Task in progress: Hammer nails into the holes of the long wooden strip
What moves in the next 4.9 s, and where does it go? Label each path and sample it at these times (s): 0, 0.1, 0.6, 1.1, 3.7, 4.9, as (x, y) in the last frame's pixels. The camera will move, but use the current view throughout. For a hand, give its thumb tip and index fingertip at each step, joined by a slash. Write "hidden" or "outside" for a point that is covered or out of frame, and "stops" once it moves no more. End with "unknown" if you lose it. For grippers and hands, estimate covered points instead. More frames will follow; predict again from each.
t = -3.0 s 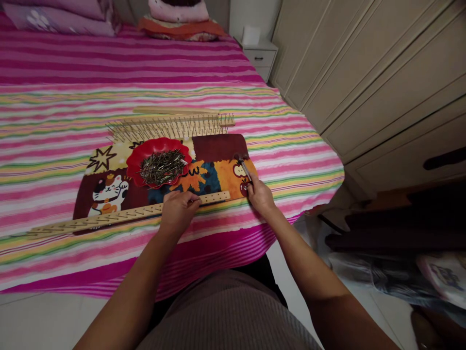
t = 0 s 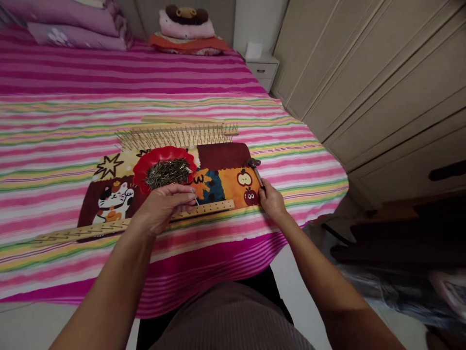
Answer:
claw hammer with black grip: (260, 181) (260, 181) (261, 182) (262, 180) hidden (269, 187)
left hand: (196, 195)/(192, 193) (207, 198)/(204, 197) (211, 204)/(211, 204) (208, 207)/(209, 210) (192, 215)/(200, 203) (173, 189)/(169, 189)

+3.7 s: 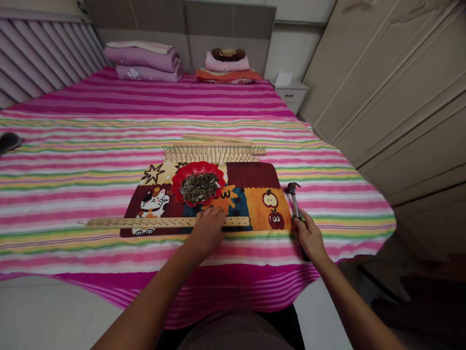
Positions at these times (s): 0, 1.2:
left hand: (218, 229)/(226, 218) (203, 199)/(198, 199)

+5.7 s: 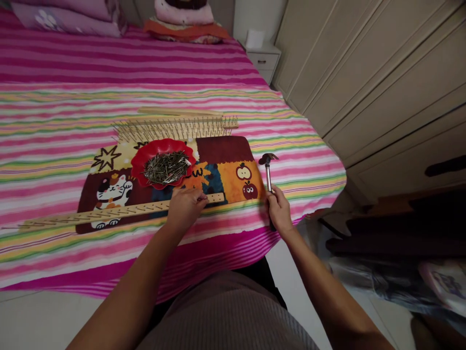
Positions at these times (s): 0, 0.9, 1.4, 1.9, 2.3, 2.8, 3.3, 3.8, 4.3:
claw hammer with black grip: hidden (239, 221) (247, 215) (236, 221) (233, 223) (230, 219) (243, 211) (264, 180) (264, 180)
long wooden strip with holes: (125, 211) (115, 214) (116, 212) (113, 213) (112, 214) (112, 215) (113, 213) (123, 212) (123, 212)
left hand: (206, 199)/(205, 201) (207, 198)/(206, 202) (204, 199)/(205, 203) (199, 205)/(202, 195) (199, 202)/(200, 199) (203, 197)/(200, 198) (203, 198)/(200, 198) (175, 188)/(179, 186) (172, 173)/(175, 171)

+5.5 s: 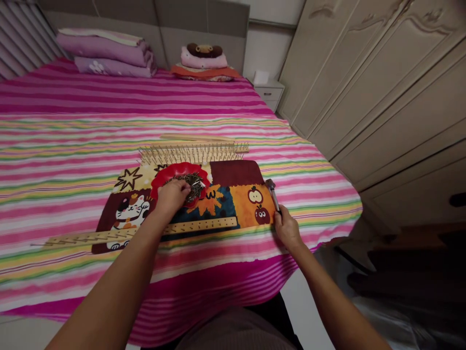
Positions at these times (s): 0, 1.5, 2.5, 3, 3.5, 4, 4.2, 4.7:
claw hammer with black grip: (277, 204) (276, 205) (278, 206) (263, 250) (257, 253) (272, 202) stops
long wooden strip with holes: (140, 233) (145, 234) (145, 237) (134, 239) (132, 241) (136, 238) (140, 237) (155, 241)
left hand: (188, 189)/(189, 191) (226, 225)/(223, 223) (226, 225)/(226, 223) (226, 225)/(227, 222) (226, 224)/(227, 224) (225, 229)/(227, 225) (224, 236)/(227, 233) (193, 185)/(195, 185)
right hand: (277, 211)/(274, 205) (277, 211)/(274, 205) (279, 214)/(276, 207) (269, 265)/(257, 248) (264, 270)/(252, 250) (272, 210)/(271, 202) stops

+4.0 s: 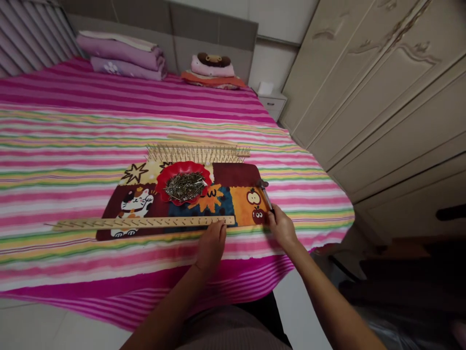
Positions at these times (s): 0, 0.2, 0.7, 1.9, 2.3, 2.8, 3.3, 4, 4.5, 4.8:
claw hammer with black grip: (269, 204) (268, 204) (269, 204) (269, 204) (269, 204) (270, 205) (270, 203) (270, 203) (271, 203) (276, 227)
long wooden strip with holes: (146, 223) (151, 220) (168, 221) (168, 221) (168, 221) (168, 221) (179, 218) (179, 219) (177, 218) (168, 220)
left hand: (224, 226)/(226, 222) (223, 232)/(226, 229) (196, 183)/(197, 183) (185, 211)/(182, 203) (230, 246)/(230, 246) (230, 228)/(229, 228) (230, 210)/(230, 210) (231, 212)/(231, 215) (231, 213)/(229, 218) (231, 215)/(228, 220)
right hand: (269, 211)/(268, 204) (269, 212)/(268, 206) (269, 211)/(268, 206) (269, 211)/(269, 206) (270, 211)/(269, 206) (270, 211)/(269, 206) (269, 211)/(269, 206) (269, 211)/(269, 206) (270, 211)/(269, 206) (276, 232)/(268, 223)

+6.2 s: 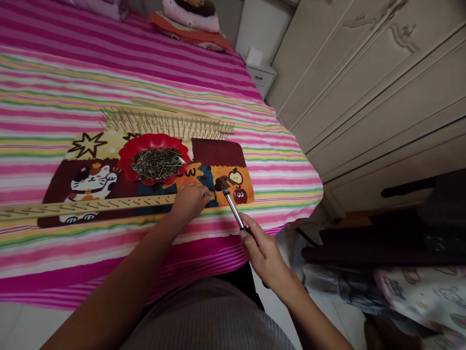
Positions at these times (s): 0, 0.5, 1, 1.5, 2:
claw hammer with black grip: (240, 221) (233, 224) (246, 216) (254, 189) (254, 199)
left hand: (208, 196)/(210, 197) (210, 197)/(208, 197) (211, 196)/(209, 198) (200, 202)/(206, 192) (104, 241)/(100, 236)
right hand: (244, 233)/(236, 215) (238, 236)/(230, 218) (249, 228)/(244, 208) (255, 195)/(256, 189) (209, 202)/(204, 184)

